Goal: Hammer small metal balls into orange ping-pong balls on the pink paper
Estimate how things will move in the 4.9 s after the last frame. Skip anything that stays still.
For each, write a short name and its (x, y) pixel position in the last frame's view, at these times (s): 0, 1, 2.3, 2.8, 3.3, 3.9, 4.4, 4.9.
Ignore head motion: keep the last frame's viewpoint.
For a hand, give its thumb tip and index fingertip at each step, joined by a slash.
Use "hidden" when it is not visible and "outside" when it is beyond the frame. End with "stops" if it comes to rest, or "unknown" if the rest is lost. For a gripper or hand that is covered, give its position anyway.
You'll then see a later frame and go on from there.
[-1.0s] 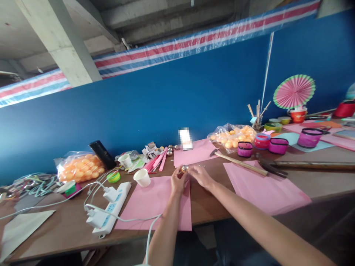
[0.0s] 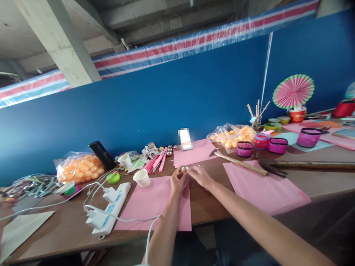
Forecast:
right hand: (189, 171)/(188, 173) (187, 171)/(186, 168) (188, 171)/(187, 167) (189, 165)/(187, 161) (233, 161)/(226, 158) (236, 159)/(229, 157) (230, 163)/(227, 163) (226, 91)/(207, 104)

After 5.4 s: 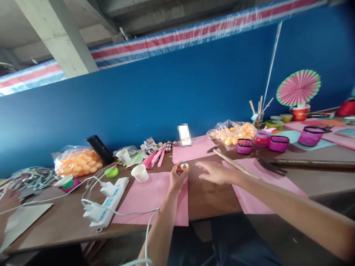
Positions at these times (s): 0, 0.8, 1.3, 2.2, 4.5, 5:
orange ball with shiny metal cap: (185, 166) (191, 170) (192, 157) (200, 153) stops
left hand: (189, 170)/(184, 162) (193, 176)/(190, 166) (171, 159)/(173, 156) (173, 155)/(174, 150) unknown
right hand: (200, 176)/(195, 165) (192, 172)/(191, 167) (194, 159)/(194, 155) (200, 154)/(199, 150) (198, 154)/(198, 153) (198, 154)/(198, 153)

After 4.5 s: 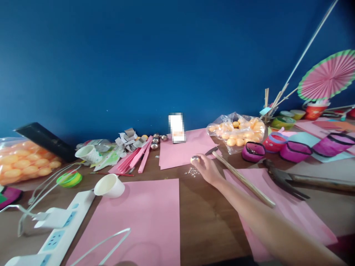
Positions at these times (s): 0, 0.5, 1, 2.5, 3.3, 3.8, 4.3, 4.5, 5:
orange ball with shiny metal cap: (194, 159) (194, 160) (195, 159) (188, 161) (188, 161) (188, 161) (188, 163) (183, 160) (178, 159)
small hammer with light wooden handle: (241, 177) (241, 177) (241, 177) (241, 177) (241, 177) (241, 177) (241, 177) (241, 177) (234, 172)
right hand: (195, 161)/(194, 157) (194, 161)/(194, 157) (195, 162)/(194, 157) (192, 164)/(189, 158) (192, 163)/(189, 156) (192, 164)/(189, 158) (192, 166)/(188, 157) (197, 160)/(193, 153) (212, 155)/(211, 152)

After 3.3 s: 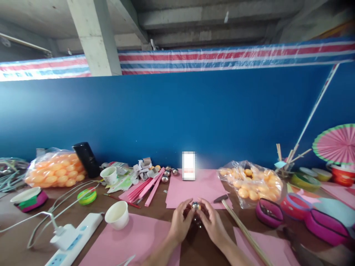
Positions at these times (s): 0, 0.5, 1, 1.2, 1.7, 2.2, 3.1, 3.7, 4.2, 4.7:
orange ball with shiny metal cap: (196, 205) (195, 206) (196, 208) (190, 202) (186, 201) (187, 203) (185, 202) stops
small hammer with light wooden handle: (244, 230) (244, 230) (244, 230) (244, 230) (246, 235) (255, 227) (234, 211) (228, 218) (222, 223) (223, 224)
left hand: (193, 208)/(194, 199) (193, 208)/(196, 202) (196, 211)/(196, 201) (190, 205)/(190, 197) (188, 204)/(185, 193) (191, 207)/(185, 195) (190, 206)/(185, 197) (190, 207)/(185, 197) (190, 208)/(186, 198) (189, 206)/(183, 193)
right hand: (199, 209)/(197, 200) (199, 211)/(197, 202) (200, 213)/(196, 200) (205, 207)/(202, 197) (222, 205)/(221, 200) (226, 204)/(221, 198) (216, 208)/(209, 199) (212, 208)/(205, 198) (207, 210)/(203, 200) (206, 211)/(202, 201)

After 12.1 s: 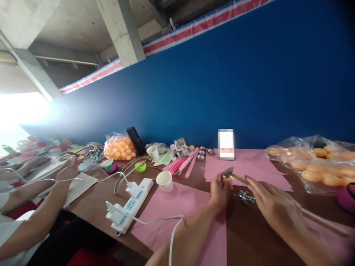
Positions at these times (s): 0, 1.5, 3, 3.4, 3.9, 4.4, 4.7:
orange ball with shiny metal cap: (227, 177) (227, 177) (232, 178) (233, 179) (236, 180) stops
small hammer with light wooden handle: (280, 201) (308, 200) stops
left hand: (230, 179)/(229, 174) (233, 181)/(226, 171) (237, 184)/(230, 174) (238, 184)/(232, 174) (240, 186)/(234, 174) stops
right hand: (253, 190)/(247, 178) (257, 199)/(249, 192) (250, 187)/(247, 188) (252, 183)/(249, 187) (251, 184)/(248, 187) stops

